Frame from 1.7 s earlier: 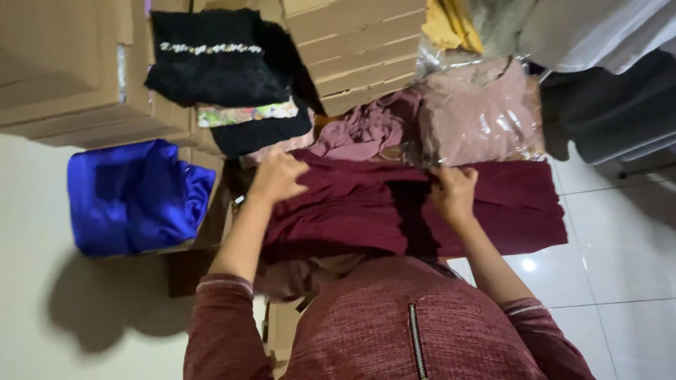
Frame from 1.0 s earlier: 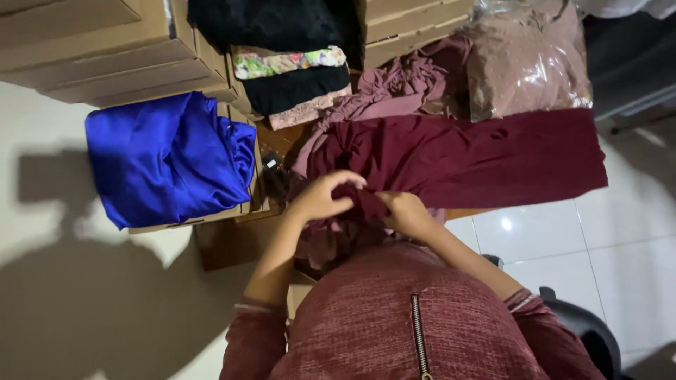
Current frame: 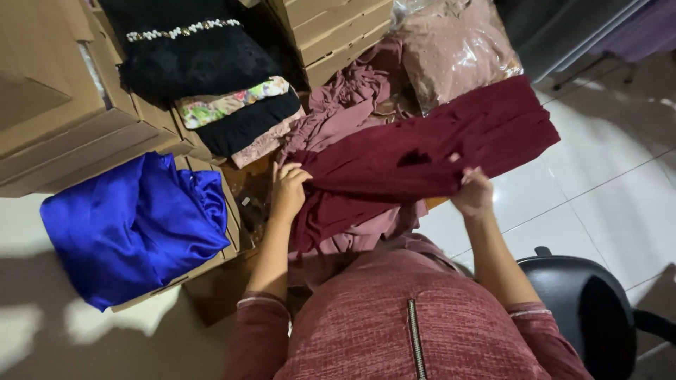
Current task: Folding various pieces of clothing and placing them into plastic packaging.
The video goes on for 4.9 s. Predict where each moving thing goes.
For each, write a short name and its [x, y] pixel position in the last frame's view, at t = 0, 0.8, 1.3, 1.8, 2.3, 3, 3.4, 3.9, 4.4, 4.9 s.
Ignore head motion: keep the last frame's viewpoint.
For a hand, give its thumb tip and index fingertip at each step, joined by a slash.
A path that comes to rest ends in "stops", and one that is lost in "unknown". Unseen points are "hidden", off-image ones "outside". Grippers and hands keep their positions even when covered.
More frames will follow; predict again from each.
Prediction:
maroon dress: [412, 160] [399, 164] [400, 164] [417, 176] [420, 177] [418, 176] [420, 178] [417, 180] [413, 173] [411, 168]
pale pink garment in plastic bag: [456, 53] [456, 53] [456, 53] [449, 62] [448, 57] [441, 56] [441, 55] [442, 52] [431, 46] [431, 46]
left hand: [300, 180]/[309, 178] [349, 167]/[347, 150] [371, 130]/[368, 119] [394, 168]/[390, 152] [392, 166]/[387, 151] [392, 166]/[387, 152] [392, 168]/[388, 154] [388, 167]/[385, 153] [422, 185]/[419, 158] [397, 176]/[392, 151]
right hand: [465, 174]/[464, 161] [447, 138]/[451, 133] [458, 131]/[464, 124] [462, 118]/[457, 82] [460, 106]/[458, 72] [459, 103]/[457, 66] [458, 100]/[456, 63] [457, 111]/[467, 72] [519, 160]/[520, 141] [536, 145]/[535, 138]

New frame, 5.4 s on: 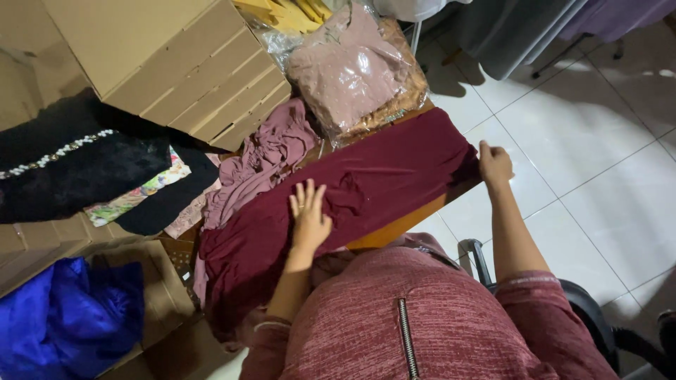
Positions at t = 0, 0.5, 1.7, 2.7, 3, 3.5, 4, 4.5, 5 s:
maroon dress: [346, 198] [337, 201] [278, 214] [294, 205] [317, 184] [314, 200] [326, 194] [306, 198] [310, 200]
left hand: [328, 213]/[324, 183] [372, 227]/[368, 195] [197, 238]/[207, 210] [228, 254]/[225, 248] [259, 230]/[253, 226] [226, 244]/[220, 241] [256, 236]/[251, 231] [233, 228]/[225, 218] [206, 243]/[204, 240]
right hand: [478, 146]/[480, 150] [471, 148]/[466, 155] [365, 156]/[352, 148] [376, 164]/[368, 153] [402, 145]/[402, 138] [403, 135]/[414, 124] [370, 164]/[374, 135] [277, 213]/[265, 195] [247, 266]/[232, 240]

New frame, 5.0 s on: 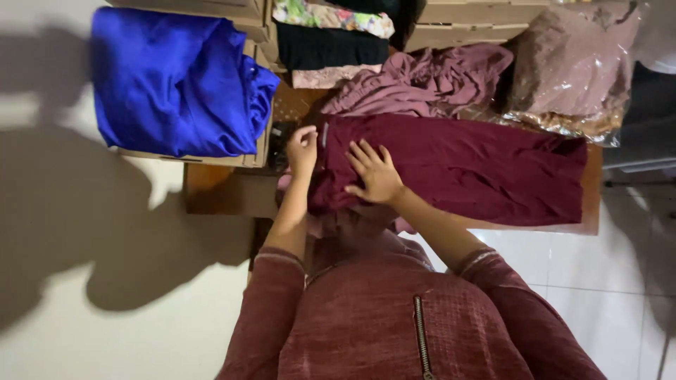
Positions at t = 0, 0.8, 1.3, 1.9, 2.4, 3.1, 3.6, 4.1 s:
maroon dress: [449, 171] [478, 172] [469, 169] [420, 160] [435, 164] [393, 168] [397, 159] [373, 143]
left hand: [314, 129]/[312, 124] [388, 173]/[389, 145] [435, 207]/[452, 179] [427, 174]/[413, 151] [400, 173]/[394, 153] [359, 163]/[347, 149] [360, 157]/[345, 149] [355, 158]/[362, 169]
right hand: [349, 180]/[353, 148] [574, 192]/[583, 185] [578, 155]/[583, 172] [462, 171]/[475, 154] [495, 159]/[510, 143] [430, 158]/[439, 146] [415, 148]/[423, 129] [382, 223]/[367, 178]

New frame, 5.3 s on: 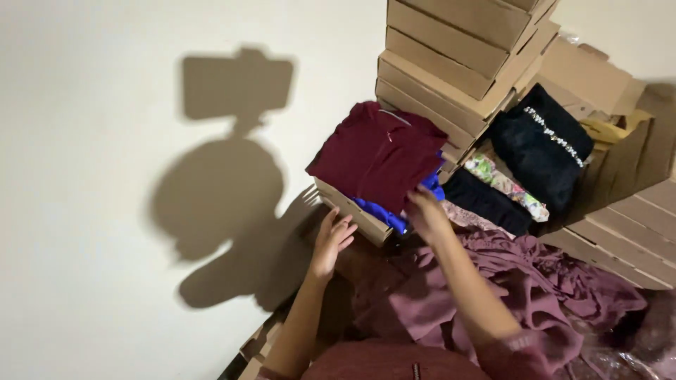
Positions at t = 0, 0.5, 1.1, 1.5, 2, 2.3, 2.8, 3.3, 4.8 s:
maroon dress: [377, 156] [395, 187] stops
dusty pink ruffled dress: [496, 296] [495, 306] [508, 308] [552, 328] [553, 336] [596, 367] [601, 361] [595, 365] outside
left hand: [339, 219]/[336, 207] [424, 246]/[398, 208] outside outside outside outside outside outside outside
right hand: [412, 194]/[412, 180] [474, 339]/[484, 328] [463, 331]/[479, 312] [540, 352]/[560, 339] outside outside outside outside outside

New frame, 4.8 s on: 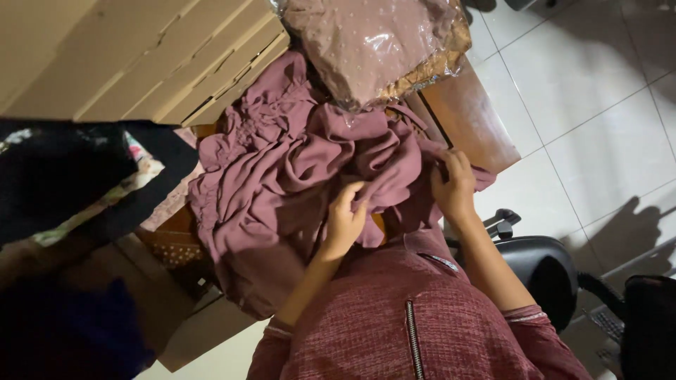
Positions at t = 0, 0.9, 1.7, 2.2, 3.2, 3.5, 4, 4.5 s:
dusty pink ruffled dress: [312, 174] [311, 179] [290, 195] [268, 212] [266, 182] [260, 188] [251, 182] [256, 175]
left hand: [363, 197]/[360, 182] [211, 219]/[208, 211] [315, 261]/[317, 255] [280, 223]/[289, 231] [302, 261]/[269, 236] [280, 244]/[276, 243] [261, 254]/[229, 244] [218, 226]/[209, 212]
right hand: [435, 167]/[435, 153] [439, 176]/[451, 163] [363, 159]/[386, 133] [305, 277]/[290, 268] [330, 209]/[324, 177] [313, 255]/[292, 227] [345, 128]/[351, 112] [309, 175]/[304, 177]

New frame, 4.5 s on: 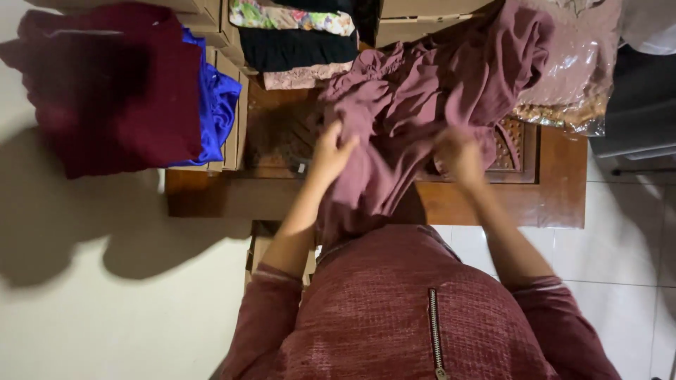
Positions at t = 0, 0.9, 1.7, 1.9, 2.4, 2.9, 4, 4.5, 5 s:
dusty pink ruffled dress: [412, 116] [423, 115] [374, 128] [390, 122] [477, 141] [457, 161] [408, 146] [424, 145] [437, 155]
left hand: [357, 137]/[351, 124] [361, 157]/[359, 161] [388, 177]/[392, 165] [394, 180]/[400, 165] [366, 185]/[381, 167] [374, 215]/[394, 189] [274, 178]/[245, 158] [393, 184]/[400, 161] [406, 133]/[411, 124]
right hand: [448, 143]/[441, 142] [409, 181]/[422, 159] [540, 129]/[491, 117] [594, 69]/[570, 73] [607, 171]/[601, 168] [480, 115]/[478, 100] [377, 97]/[378, 71] [463, 184]/[476, 167] [463, 192]/[463, 182]

